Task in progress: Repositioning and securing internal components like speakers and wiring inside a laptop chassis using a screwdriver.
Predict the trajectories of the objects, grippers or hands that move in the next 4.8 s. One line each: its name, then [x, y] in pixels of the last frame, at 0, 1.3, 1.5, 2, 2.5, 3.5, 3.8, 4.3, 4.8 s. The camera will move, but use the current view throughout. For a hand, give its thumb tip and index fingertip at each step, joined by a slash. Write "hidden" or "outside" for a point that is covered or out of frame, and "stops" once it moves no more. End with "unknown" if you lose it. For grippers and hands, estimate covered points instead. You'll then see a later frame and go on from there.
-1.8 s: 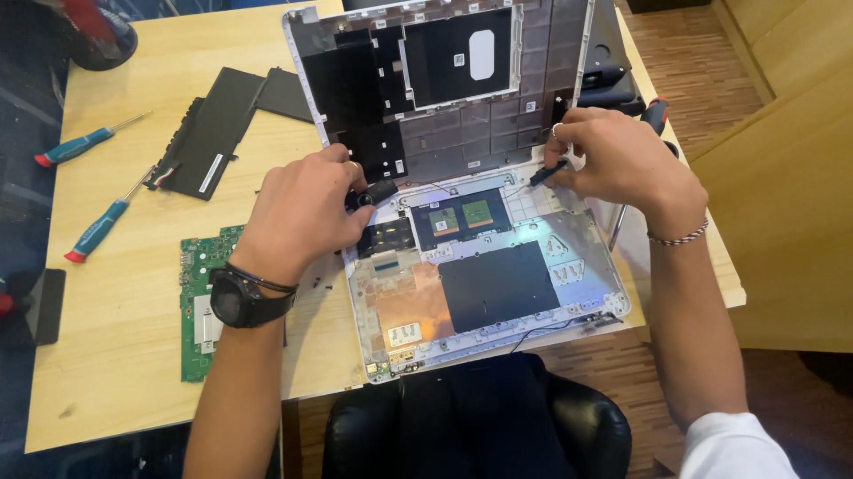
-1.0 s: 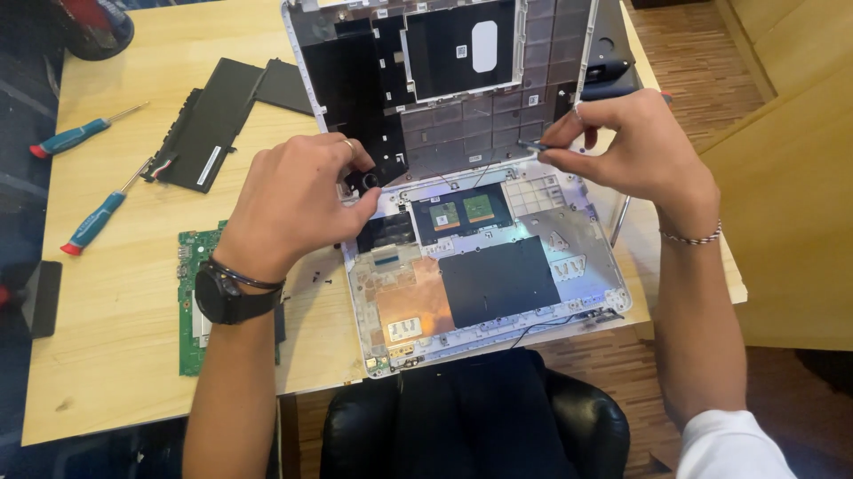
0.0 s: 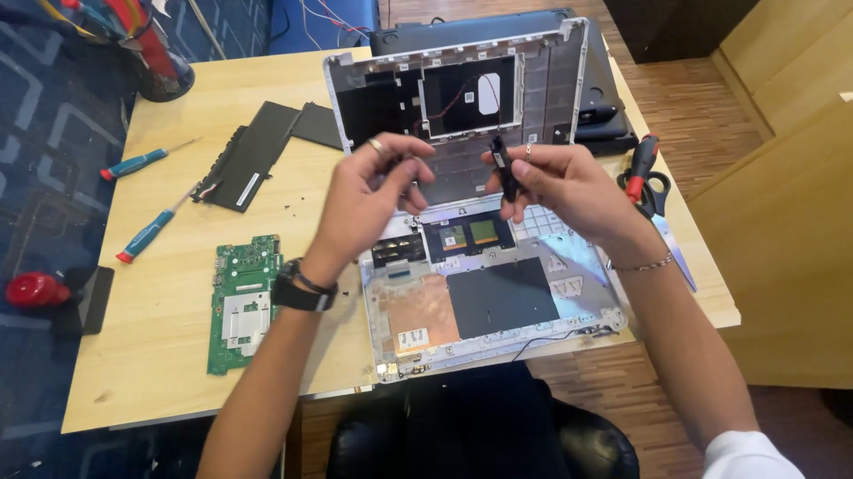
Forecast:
black laptop speaker module: [395, 168] [376, 197] [374, 198] [378, 200] [377, 201] [393, 207] [404, 212] [372, 164] [381, 176]
black laptop speaker module: [504, 168] [547, 199] [546, 197] [547, 197] [546, 196] [562, 174] [558, 169] [538, 200] [534, 200]
left hand: [414, 165]/[430, 153] [397, 202]/[392, 207] [395, 200]/[390, 204] [400, 203]/[395, 206] [400, 203]/[393, 207] [407, 207]/[404, 211] [421, 210]/[417, 216] [390, 157]/[385, 161] [403, 175]/[400, 179]
right hand: [512, 172]/[484, 163] [552, 188]/[559, 190] [561, 179]/[566, 181] [563, 188]/[566, 190] [567, 206]/[571, 192] [566, 146]/[563, 130] [570, 149]/[562, 138] [563, 182]/[561, 187] [551, 203]/[556, 196]

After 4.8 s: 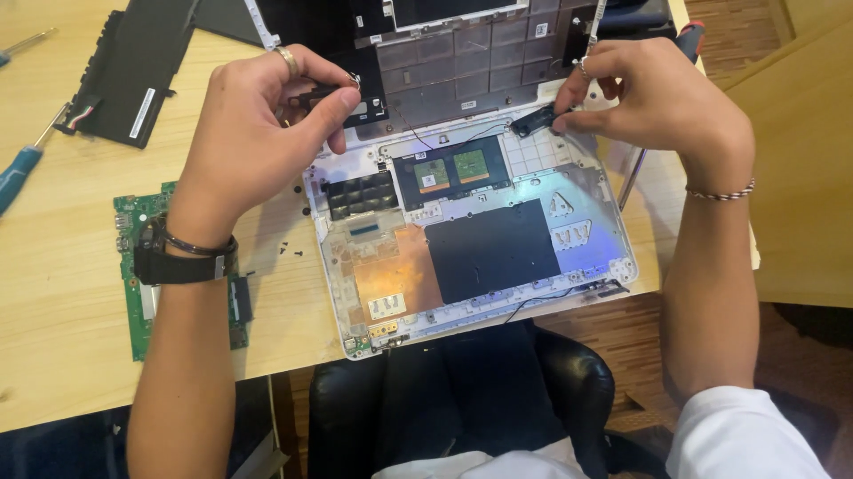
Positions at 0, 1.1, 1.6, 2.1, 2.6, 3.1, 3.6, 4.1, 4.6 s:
black laptop speaker module: [320, 96] [360, 118] [365, 122] [293, 92] hidden hidden hidden hidden [248, 169]
black laptop speaker module: [536, 121] [539, 123] [546, 111] [540, 84] [345, 152] [336, 153] [338, 154] [348, 132] [367, 86]
left hand: [354, 92]/[350, 99] [379, 114]/[377, 119] [384, 119]/[382, 124] [297, 66]/[317, 70] [164, 23]/[178, 64] [234, 139]/[237, 157] [240, 166]/[241, 183] [210, 49]/[210, 88] [253, 140]/[268, 151]
right hand: [557, 126]/[564, 116] [548, 138]/[542, 111] [554, 114]/[561, 108] [540, 109]/[558, 85] [356, 166]/[359, 153] [349, 169]/[351, 157] [352, 167]/[353, 153] [359, 153]/[344, 124] [365, 94]/[342, 52]

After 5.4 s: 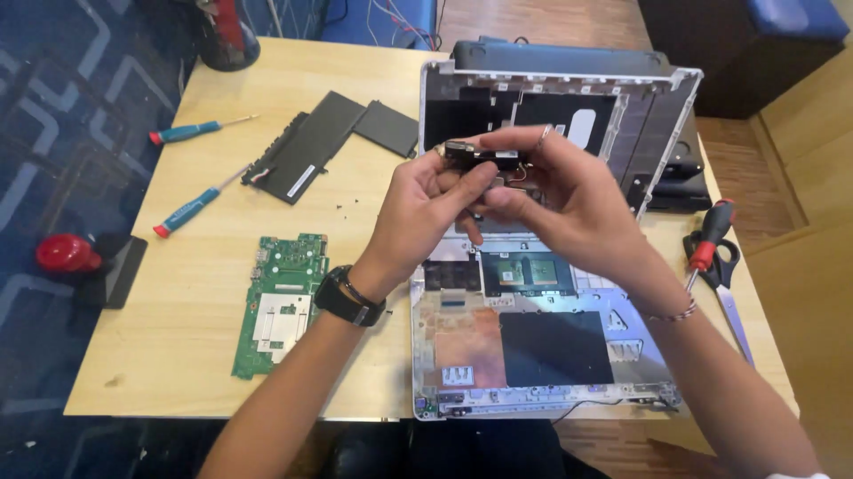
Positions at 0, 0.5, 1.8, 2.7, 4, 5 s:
black laptop speaker module: [477, 156] [475, 158] [446, 247] stops
black laptop speaker module: [513, 190] [496, 192] [506, 230] [507, 229] [521, 237] [522, 235]
left hand: [492, 175]/[501, 144] [487, 173]/[496, 149] [414, 234]/[408, 249] [409, 236]/[416, 242] [410, 234]/[409, 239] [408, 231]/[408, 238]
right hand: [497, 191]/[479, 148] [506, 187]/[514, 167] [466, 242]/[480, 263] [457, 247]/[485, 268] [483, 253]/[493, 261] [483, 246]/[495, 261]

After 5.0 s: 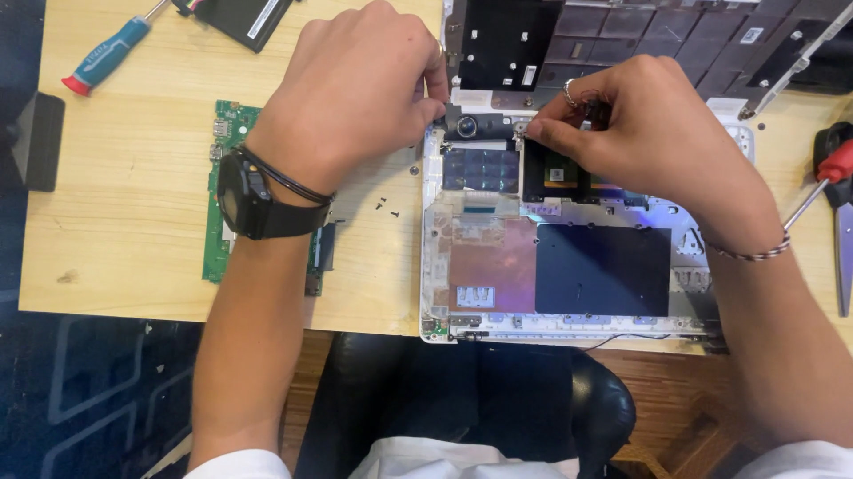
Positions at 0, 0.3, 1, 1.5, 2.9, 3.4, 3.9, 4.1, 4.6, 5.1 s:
black laptop speaker module: [476, 126] [476, 129] [477, 127] [476, 127] [555, 54] [543, 33] [548, 34] [552, 35] [560, 9] outside
black laptop speaker module: [594, 113] [586, 121] [590, 119] [592, 117] [706, 43] [692, 49] [705, 11] outside [643, 4] [641, 4]
left hand: [424, 98]/[424, 108] [426, 102]/[424, 108] [424, 101]/[428, 113] [424, 98]/[426, 111] [548, 76]/outside [556, 42]/[524, 9] [557, 33]/[519, 21] [561, 29]/[521, 27] [580, 42]/outside outside
right hand: [532, 128]/[545, 150] [531, 136]/[539, 156] [533, 132]/[545, 157] [531, 132]/[546, 155] [602, 13]/[587, 8] [581, 38]/[579, 20] [612, 64]/outside [608, 37]/outside [609, 22]/[618, 15] [623, 37]/outside

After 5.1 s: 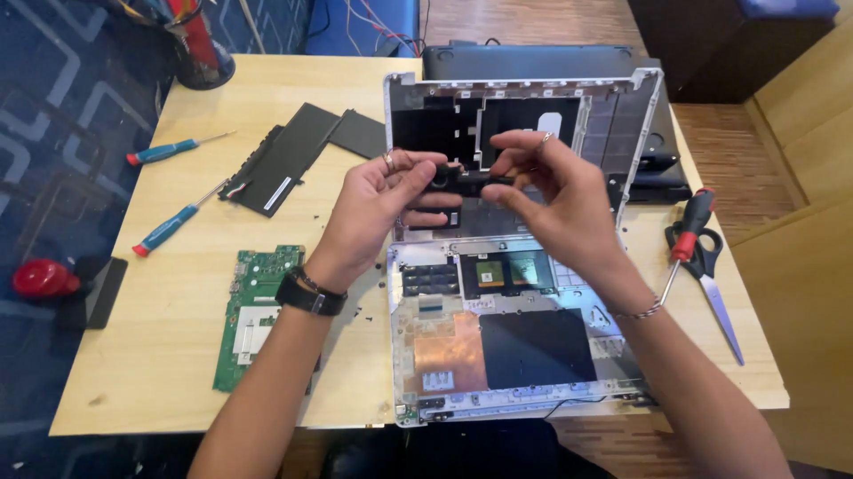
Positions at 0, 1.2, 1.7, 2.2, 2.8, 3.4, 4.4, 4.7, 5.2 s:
black laptop speaker module: [440, 177] [409, 231] [405, 236] [402, 237] [398, 235] [441, 236] [415, 253] stops
black laptop speaker module: [488, 182] [587, 238] stops
left hand: [432, 170]/[446, 161] [411, 232]/[421, 230] [408, 239]/[416, 233] [404, 242]/[411, 232] [395, 237]/[405, 226] [428, 235]/[441, 220] [377, 171]/[352, 219] [379, 172]/[353, 215] [379, 178]/[383, 184]
right hand: [486, 197]/[493, 148] [590, 231]/[591, 230] [602, 229]/[605, 225] [603, 242]/[610, 231] [626, 211]/[631, 223] [471, 249]/[471, 205] [421, 256]/[416, 243] [422, 261]/[418, 244] [465, 228]/[439, 223]

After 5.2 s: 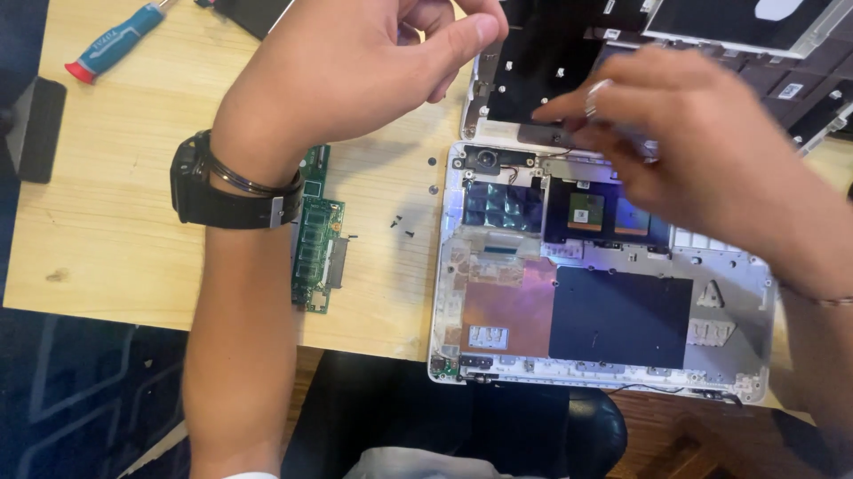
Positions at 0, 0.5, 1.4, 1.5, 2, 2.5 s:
left hand: [491, 23]/[490, 35] outside [378, 122]/[389, 127] [371, 112]/[383, 116] [288, 78]/[305, 71] [323, 83]/[337, 74]

